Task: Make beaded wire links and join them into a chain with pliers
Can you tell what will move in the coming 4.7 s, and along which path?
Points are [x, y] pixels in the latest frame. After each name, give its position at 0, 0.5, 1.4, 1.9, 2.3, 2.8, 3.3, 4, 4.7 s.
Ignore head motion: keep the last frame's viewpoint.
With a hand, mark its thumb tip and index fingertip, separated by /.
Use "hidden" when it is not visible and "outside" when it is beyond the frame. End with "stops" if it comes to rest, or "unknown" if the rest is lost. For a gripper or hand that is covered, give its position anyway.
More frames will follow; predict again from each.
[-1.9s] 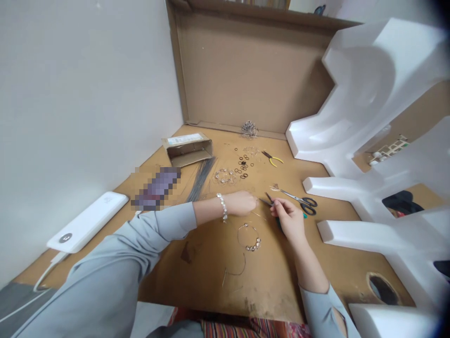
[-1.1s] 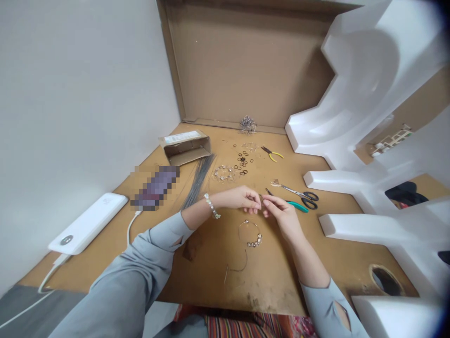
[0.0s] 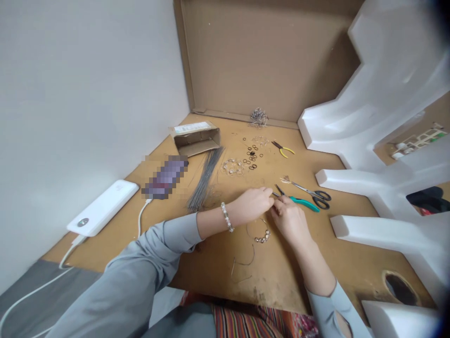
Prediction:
left hand: [265, 203]/[263, 206] [265, 203]/[266, 205] [277, 200]/[275, 201] [277, 199]/[274, 199] [278, 198]/[273, 198] [273, 196]/[272, 197] stops
right hand: [273, 206]/[272, 210] [275, 205]/[272, 209] [283, 206]/[279, 203] [283, 200]/[281, 199] [279, 199]/[279, 198] [277, 199]/[278, 199] [275, 200]/[275, 201] [274, 204]/[275, 204] [276, 201]/[278, 191]

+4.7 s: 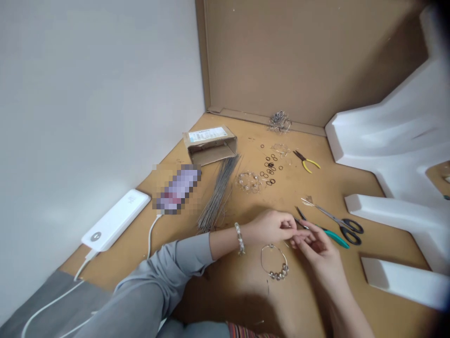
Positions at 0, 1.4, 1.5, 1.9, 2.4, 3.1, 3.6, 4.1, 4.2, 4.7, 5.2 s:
green-handled needle-nose pliers: [316, 230] [365, 252] [359, 255] [346, 251] [341, 250] [346, 257] [349, 261] [353, 265] [357, 258] [340, 261] [339, 261]
left hand: [298, 232]/[296, 234] [295, 223]/[289, 224] [295, 225]/[289, 225] [296, 227]/[288, 227] [295, 228]/[287, 229] [300, 233]/[293, 234] [301, 247]/[295, 246] [296, 237]/[286, 241] [296, 233]/[285, 238] [301, 234]/[287, 238] [300, 235]/[285, 239]
right hand: [300, 238]/[302, 223] [368, 275]/[335, 257] [354, 274]/[340, 258] [360, 258]/[352, 239] [359, 257]/[347, 240] [365, 271]/[355, 263] unknown

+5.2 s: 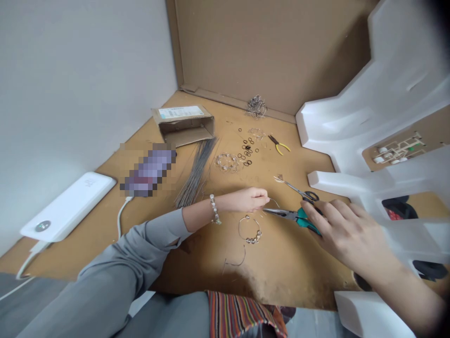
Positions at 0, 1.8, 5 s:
green-handled needle-nose pliers: [300, 218] [305, 221] [315, 226]
short curved wire link: [272, 201] [271, 201] [280, 211]
left hand: [271, 200]/[259, 206] [272, 200]/[265, 206] [275, 216]/[265, 218]
right hand: [318, 218]/[305, 206] [318, 235]/[308, 227] [281, 215]/[274, 212]

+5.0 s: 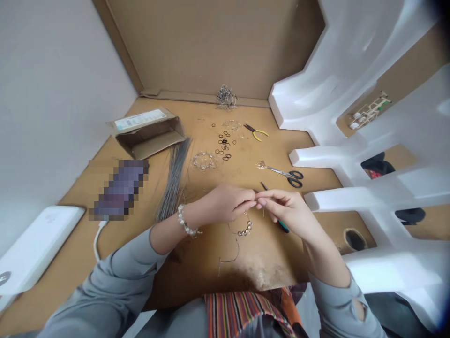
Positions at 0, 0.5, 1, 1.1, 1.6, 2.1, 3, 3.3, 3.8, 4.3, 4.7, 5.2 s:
beaded wire bracelet: [240, 226] [240, 226] [240, 226] [240, 226] [244, 218] [247, 203] [248, 208] [245, 216] [247, 213] [249, 214] stops
short curved wire link: [259, 197] [257, 185] [254, 188] [253, 189] [250, 192] [251, 190] [257, 194] [252, 194] [255, 195] [252, 202] [253, 203] [249, 204]
right hand: [259, 201]/[253, 200] [266, 185]/[264, 184] [250, 191]/[250, 193] [247, 193]/[247, 195] [254, 192]/[255, 193] [259, 188]/[258, 190] [271, 184]/[271, 188] [258, 192]/[257, 195] [262, 192]/[260, 194] [256, 201]/[251, 204] [257, 201]/[254, 204] [251, 205]/[248, 208]

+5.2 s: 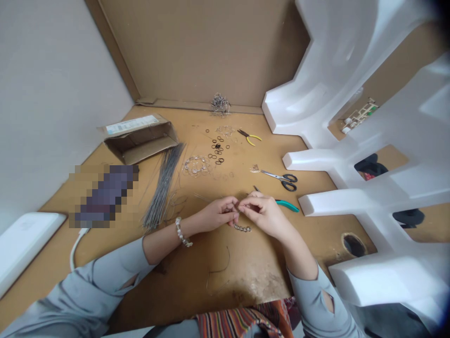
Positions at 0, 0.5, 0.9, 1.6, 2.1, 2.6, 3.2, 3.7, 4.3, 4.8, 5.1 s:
green-handled needle-nose pliers: [280, 204] [280, 204] [280, 204] [280, 204] [280, 204] [280, 204] [280, 204] [280, 204] [267, 206] [272, 205] [279, 209]
beaded wire bracelet: [241, 221] [240, 212] [240, 213] [239, 209] [240, 208] [242, 208] [239, 213] [234, 211] [231, 210] [229, 210] [224, 205]
short curved wire link: [238, 207] [241, 205] [241, 200] [241, 199] [241, 198] [242, 196] [238, 197] [238, 199] hidden hidden hidden
left hand: [241, 216]/[239, 213] [240, 209]/[238, 218] [238, 205]/[235, 214] [233, 201]/[230, 210] [234, 204]/[231, 213] [234, 199]/[233, 208] [234, 198]/[234, 205] [234, 192]/[238, 201] [232, 195]/[239, 201] [230, 195]/[237, 202] [226, 191]/[234, 197]
right hand: [241, 207]/[238, 211] [243, 204]/[243, 207] [245, 201]/[243, 202] [247, 200]/[242, 198] [247, 202]/[248, 207] [245, 204]/[244, 204] [244, 203]/[240, 207] [241, 204]/[239, 211] [263, 216]/[265, 198] [275, 218]/[276, 206] [285, 223]/[275, 213]

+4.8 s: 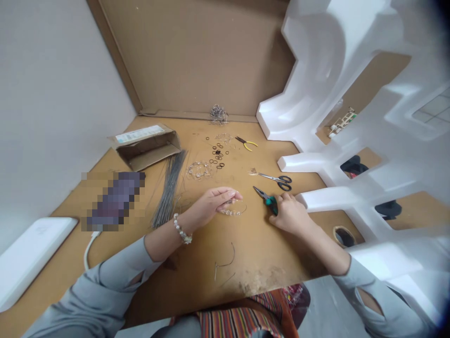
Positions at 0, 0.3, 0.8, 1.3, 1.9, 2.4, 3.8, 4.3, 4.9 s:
green-handled needle-nose pliers: [271, 202] [277, 202] [271, 208] [271, 209] [274, 205] [259, 196] [268, 197] [267, 203] [262, 202]
beaded wire bracelet: [233, 207] [230, 202] [227, 203] [228, 203] [227, 202] [238, 215] [237, 210] [237, 212] [237, 216]
short curved wire link: hidden hidden hidden hidden hidden hidden [245, 201] [245, 204] [246, 210]
left hand: [234, 193]/[240, 199] [231, 189]/[237, 195] [232, 189]/[238, 197] [232, 189]/[239, 196] [232, 189]/[238, 195] [244, 209]/[249, 212] [238, 198]/[241, 201] [237, 196]/[240, 201] [243, 207]/[242, 212]
right hand: [274, 214]/[274, 204] [283, 216]/[274, 208] [286, 221]/[268, 211] [284, 221]/[269, 214] [287, 218]/[272, 210] [250, 210]/[254, 202] [252, 203]/[255, 199] [252, 211]/[255, 205] [248, 211]/[253, 206]

